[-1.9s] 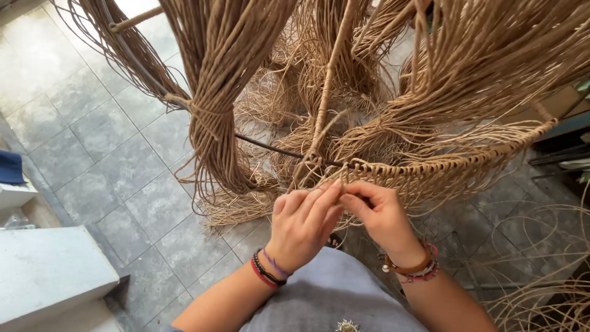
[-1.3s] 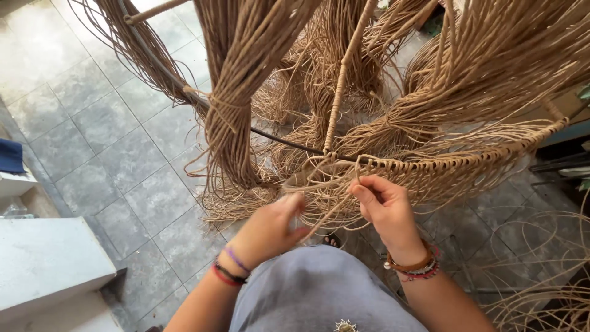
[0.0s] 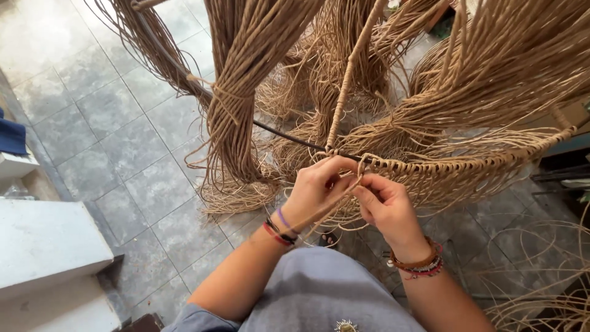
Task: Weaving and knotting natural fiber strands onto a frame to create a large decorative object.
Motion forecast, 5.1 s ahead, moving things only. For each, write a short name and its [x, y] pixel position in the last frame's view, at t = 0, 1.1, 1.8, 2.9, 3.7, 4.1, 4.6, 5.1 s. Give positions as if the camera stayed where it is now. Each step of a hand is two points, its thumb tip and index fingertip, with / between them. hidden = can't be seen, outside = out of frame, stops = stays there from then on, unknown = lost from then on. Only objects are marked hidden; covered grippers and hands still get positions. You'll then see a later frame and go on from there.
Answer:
round metal frame with hanging fiber bundles: [360, 92] [360, 92] [360, 92] [360, 92] [364, 101] [457, 152] stops
tan fiber strand: [345, 194] [335, 197] [343, 171] [297, 180] [277, 223] hidden hidden hidden
left hand: [356, 177]/[362, 168] [296, 192]/[304, 149] [305, 104]/[316, 147] [295, 177]/[299, 209] [285, 199]/[317, 188] [286, 216]/[325, 198] outside outside
right hand: [358, 186]/[353, 192] [352, 187]/[344, 189] [351, 186]/[344, 182] [362, 188]/[361, 176] [335, 166]/[347, 158] [365, 231]/[373, 203] outside outside

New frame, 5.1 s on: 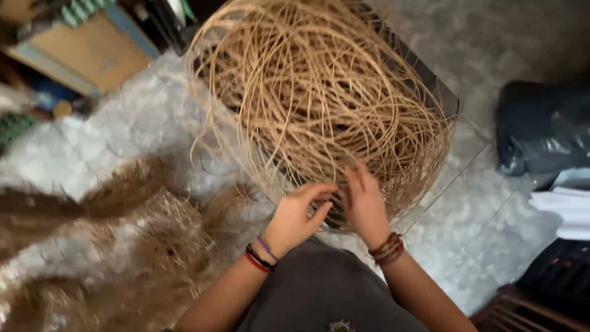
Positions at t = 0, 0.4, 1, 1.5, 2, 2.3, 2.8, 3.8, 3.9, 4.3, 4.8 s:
tan fiber strand: hidden hidden [411, 180] [427, 230] [422, 220] [421, 206] [423, 189] [412, 180] [418, 194] [419, 193] [429, 198]
left hand: [329, 202]/[337, 188] [345, 198]/[348, 206] [377, 145]/[405, 169] [389, 173]/[414, 187] [410, 164]/[430, 183] [410, 155]/[436, 178] [406, 137]/[424, 152] [398, 126]/[418, 129] [419, 166]/[439, 171] [426, 175]/[454, 183] [433, 181]/[454, 194]
right hand: [342, 189]/[347, 165] [359, 165]/[355, 162] [437, 241]/[440, 237] [466, 283]/[463, 295] [451, 274]/[441, 278] [436, 247]/[428, 253] [452, 245]/[445, 263] [432, 225]/[418, 233] [429, 223]/[415, 231] [438, 241]/[421, 238] [436, 231]/[418, 242]

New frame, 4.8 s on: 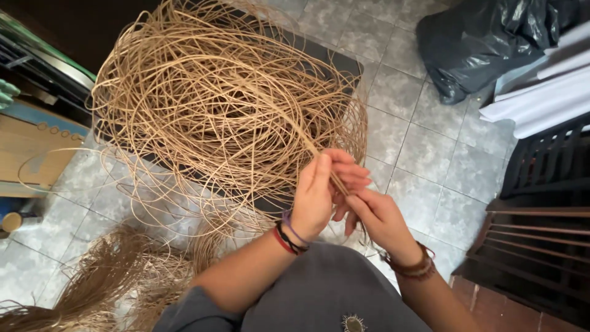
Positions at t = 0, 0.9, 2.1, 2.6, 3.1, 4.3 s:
tan fiber strand: [327, 171] [307, 203] outside outside outside outside
left hand: [321, 155]/[347, 158] [260, 179]/[283, 170] outside outside outside outside
right hand: [344, 198]/[335, 213] [368, 235]/[364, 247] outside outside outside outside

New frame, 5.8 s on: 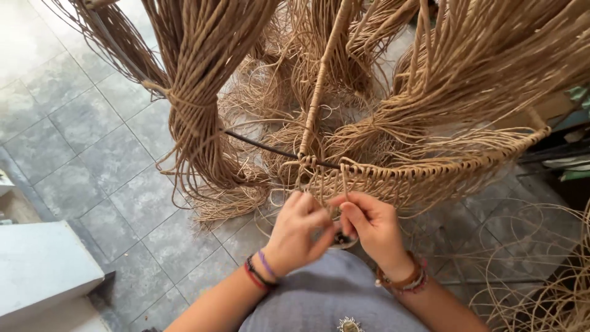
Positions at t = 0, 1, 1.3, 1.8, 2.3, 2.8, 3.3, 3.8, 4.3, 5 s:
tan fiber strand: [343, 192] [344, 192] [342, 192] [335, 203] [343, 204] [333, 210] [347, 206] [348, 195] [322, 186] [337, 185]
left hand: [337, 227]/[325, 228] [348, 215]/[336, 187] [342, 213]/[336, 202] [320, 245]/[307, 225] [345, 200]/[342, 182] [316, 255]/[310, 251] [321, 246]/[324, 233] [351, 205]/[340, 227] [274, 221]/[271, 229] [310, 125]/[315, 165]
right hand: [344, 202]/[332, 199] [347, 192]/[338, 195] [349, 186]/[341, 189] [343, 197]/[336, 199] [355, 191]/[345, 196] [354, 204]/[357, 188] [357, 200]/[357, 190] [358, 200]/[352, 195] [356, 197]/[351, 194] [347, 199]/[337, 197]

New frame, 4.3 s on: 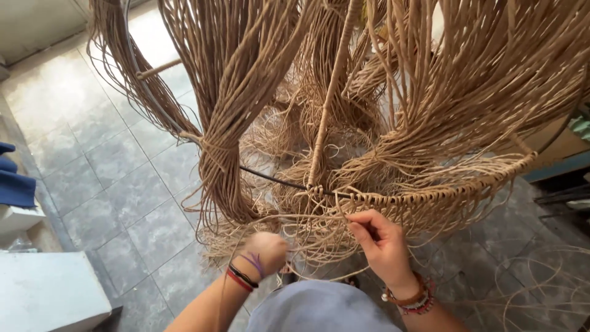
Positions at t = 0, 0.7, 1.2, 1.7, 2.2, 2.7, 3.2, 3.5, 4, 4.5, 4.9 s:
round metal frame with hanging fiber bundles: [343, 115] [343, 115] [343, 115] [343, 115] [335, 131] [335, 129] [334, 128] [342, 130] [337, 124] [342, 123] [342, 121]
tan fiber strand: [323, 217] [331, 213] [334, 206] [311, 231] [300, 230] [301, 217] hidden hidden hidden hidden hidden
left hand: [278, 252]/[275, 261] [304, 157]/[308, 192] [291, 135]/[299, 168] [306, 242]/[310, 268] [314, 244]/[307, 268] [301, 234]/[306, 236] [357, 208]/[356, 181] [363, 205]/[362, 193] [342, 201]/[334, 194] [406, 217]/[398, 195] [346, 204]/[345, 195]
right hand: [351, 225]/[347, 223] [343, 228]/[335, 226] [343, 239]/[337, 246] [323, 252]/[313, 241] [335, 201]/[334, 197] [323, 195]/[345, 204] [412, 184]/[406, 170] [394, 210]/[406, 197] [385, 209]/[401, 198] [390, 214]/[404, 187] [388, 211]/[400, 195]

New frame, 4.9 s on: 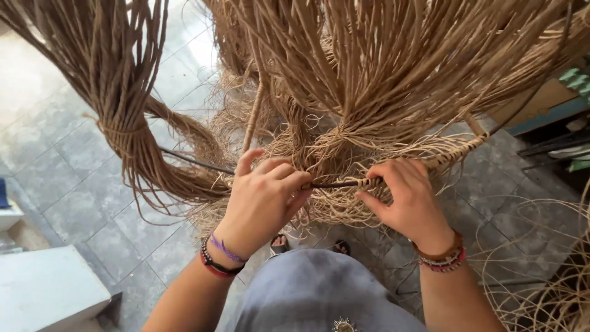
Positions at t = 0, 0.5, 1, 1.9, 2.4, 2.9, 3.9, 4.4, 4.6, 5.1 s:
round metal frame with hanging fiber bundles: [300, 101] [298, 100] [326, 102] [345, 93] [339, 92] [350, 91] [349, 94] [334, 110] [333, 104] [302, 100]
left hand: [311, 193]/[309, 183] [328, 208]/[318, 177] [405, 184]/[389, 180] [391, 184]/[386, 175] [444, 173]/[440, 156] [413, 182]/[405, 177] [424, 179]/[412, 171] [439, 180]/[420, 171] [420, 179]/[401, 169] [359, 169]/[315, 156]
right hand: [358, 193]/[369, 176] [361, 197]/[364, 181] [447, 159]/[435, 159] [449, 160]/[444, 150] [461, 149]/[466, 119] [455, 153]/[442, 147] [449, 163]/[447, 144] [455, 166]/[446, 145] [440, 171]/[433, 147] [390, 181]/[389, 158]

